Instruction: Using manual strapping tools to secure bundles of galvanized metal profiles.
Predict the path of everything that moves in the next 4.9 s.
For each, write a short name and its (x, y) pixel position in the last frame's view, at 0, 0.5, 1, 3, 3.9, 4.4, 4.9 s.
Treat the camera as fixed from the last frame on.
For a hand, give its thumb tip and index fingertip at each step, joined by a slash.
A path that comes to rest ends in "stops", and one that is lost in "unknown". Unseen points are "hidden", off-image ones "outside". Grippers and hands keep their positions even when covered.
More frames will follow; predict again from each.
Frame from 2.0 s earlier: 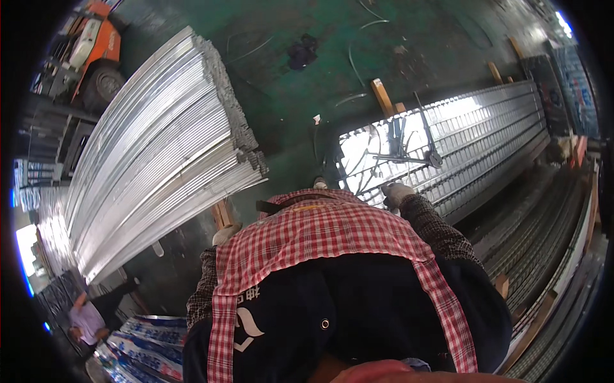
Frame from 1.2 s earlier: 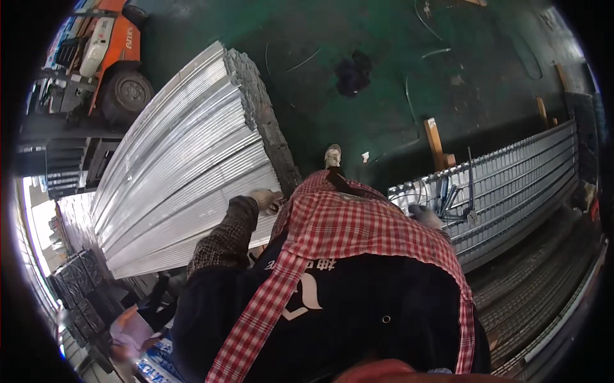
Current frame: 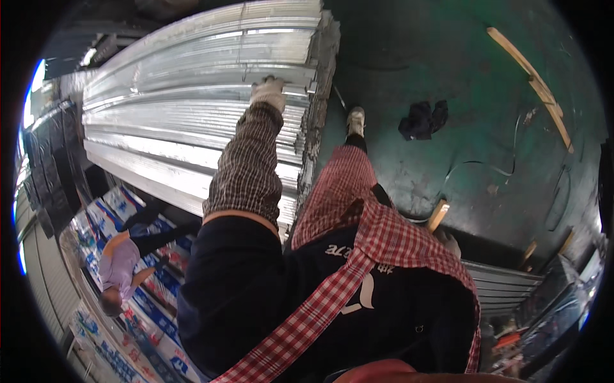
left hand: (281, 93)/(281, 82) (281, 97)/(277, 98) (325, 147)/(315, 148) (462, 242)/(476, 233) (458, 236)/(457, 233) (418, 262)/(412, 266) (389, 258)/(389, 252)
right hand: (439, 234)/(442, 235) (441, 170)/(445, 174) (487, 157)/(481, 147) (339, 154)/(336, 151) (364, 175)/(360, 164) (380, 158)/(380, 145) (407, 227)/(411, 214)

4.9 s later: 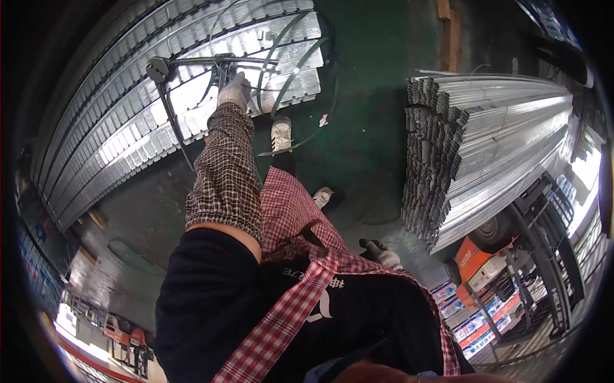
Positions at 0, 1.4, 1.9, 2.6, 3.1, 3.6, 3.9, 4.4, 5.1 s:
long green plastic strapping band: (293, 72) (391, 314) (354, 315) (394, 312) (454, 299) (501, 115) (418, 76) (478, 73) (483, 148)
left hand: (244, 72)/(250, 78) (411, 293)/(411, 278) (290, 107)/(282, 100) (414, 276)/(413, 250) (453, 319)/(444, 309) (410, 99)/(385, 97) (381, 91)/(365, 85) (374, 160)/(372, 156) (362, 205)/(360, 203)
right hand: (366, 242)/(363, 242) (389, 375)/(395, 366) outside (376, 347)/(373, 341) (436, 346)/(437, 338) (529, 240)/(528, 231) (538, 163)/(535, 152) (515, 147)/(514, 143) (474, 277)/(471, 274)

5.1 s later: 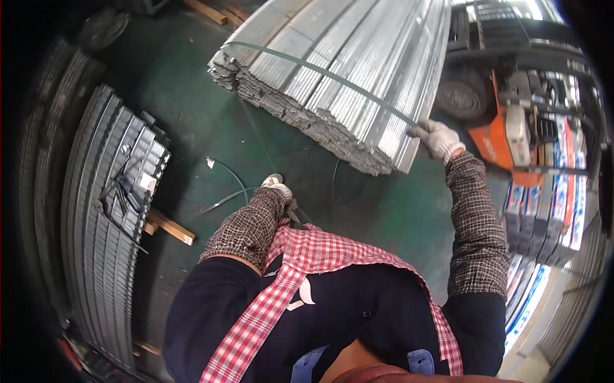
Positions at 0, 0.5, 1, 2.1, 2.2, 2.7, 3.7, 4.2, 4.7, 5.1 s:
long green plastic strapping band: (264, 50) (278, 56) (338, 71) (399, 15) (399, 10) (282, 83) (269, 111) outside outside outside
left hand: (280, 192)/(279, 193) (291, 189)/(290, 187) (309, 202)/(302, 203) (325, 184)/(313, 189) (327, 186)/(312, 191) (247, 171)/(243, 178) (163, 152)/(159, 165) (278, 137)/(274, 138) (224, 150)/(210, 152) (261, 145)/(255, 150)
right hand: (410, 130)/(413, 132) (430, 121)/(432, 119) (453, 130)/(452, 125) (438, 56)/(431, 55) (428, 51)/(420, 50) outside outside outside outside (380, 5)/(379, 4)

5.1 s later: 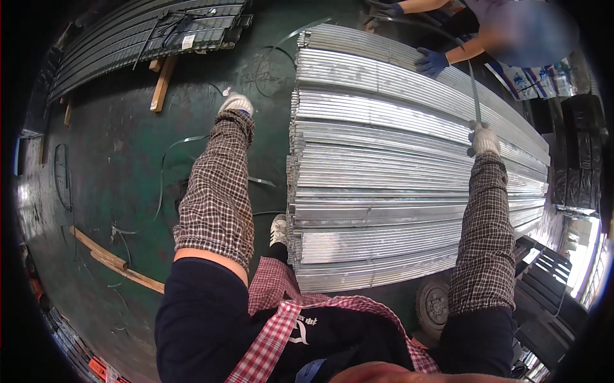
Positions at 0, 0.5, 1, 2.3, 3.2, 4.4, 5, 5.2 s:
long green plastic strapping band: (451, 40) (446, 108) (451, 112) (469, 167) (457, 253) (447, 284) (436, 274) (429, 276)
left hand: (252, 107)/(247, 107) (202, 94)/(195, 90) (217, 333)/(215, 329) (399, 306)/(400, 303) (454, 248)/(443, 254) (422, 334)/(415, 325) outside outside
right hand: (478, 126)/(478, 130) (461, 147)/(462, 144) (463, 153)/(463, 149) (485, 239)/(480, 231) (404, 332)/(397, 327) (424, 317)/(414, 315) (425, 294)/(419, 289) (419, 296)/(413, 292)

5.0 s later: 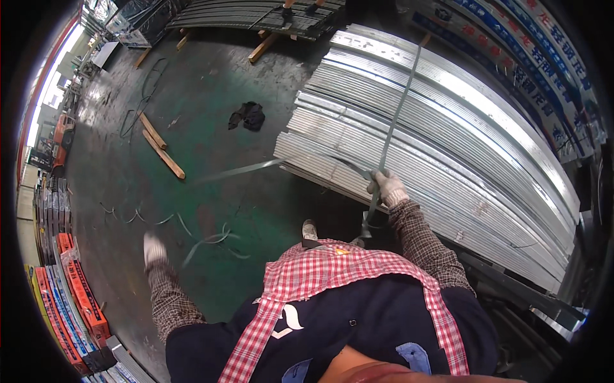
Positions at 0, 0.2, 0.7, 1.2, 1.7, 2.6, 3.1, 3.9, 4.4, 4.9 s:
long green plastic strapping band: (386, 148) (377, 143) (368, 141) (389, 130) (383, 125) (392, 142) (410, 129) (289, 148) (257, 135) (340, 51)
left hand: (164, 243)/(160, 235) (187, 267)/(177, 253) (369, 175)/(360, 169) (334, 199)/(336, 198) (338, 168)/(330, 177) (327, 184)/(329, 189) (385, 168)/(380, 171) (134, 291)/(133, 286) (161, 208)/(156, 203) (175, 106)/(172, 105)
right hand: (374, 171)/(370, 173) (365, 169)/(364, 172) (354, 182)/(354, 173) (375, 157)/(366, 157) (371, 147)/(362, 150) (377, 155)/(369, 155) (397, 133)/(388, 132) (416, 72)/(411, 69) (432, 64)/(432, 72) (389, 48)/(392, 57)

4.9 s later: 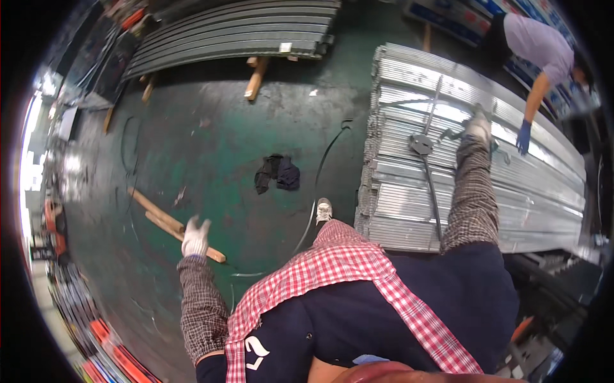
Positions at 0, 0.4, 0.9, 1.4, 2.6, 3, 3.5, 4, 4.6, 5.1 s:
long green plastic strapping band: (408, 101) (414, 110) (412, 81) (402, 84) (432, 74) (447, 85) (428, 51) (448, 39) (475, 57) (486, 65)
left hand: (207, 224)/(198, 218) (209, 233)/(208, 230) (179, 115)/(175, 121) (252, 0)/(249, 7) outside outside outside (461, 38)/(461, 54) (473, 58)/(466, 64) (482, 53)/(474, 57)
right hand: (474, 108)/(473, 115) (463, 99)/(464, 102) (464, 103)/(459, 103) (438, 94)/(441, 98) (444, 71)/(446, 82) (445, 82)/(442, 86) (448, 54)/(445, 62) (438, 32)/(439, 36) (441, 21)/(440, 25) (479, 51)/(493, 66)

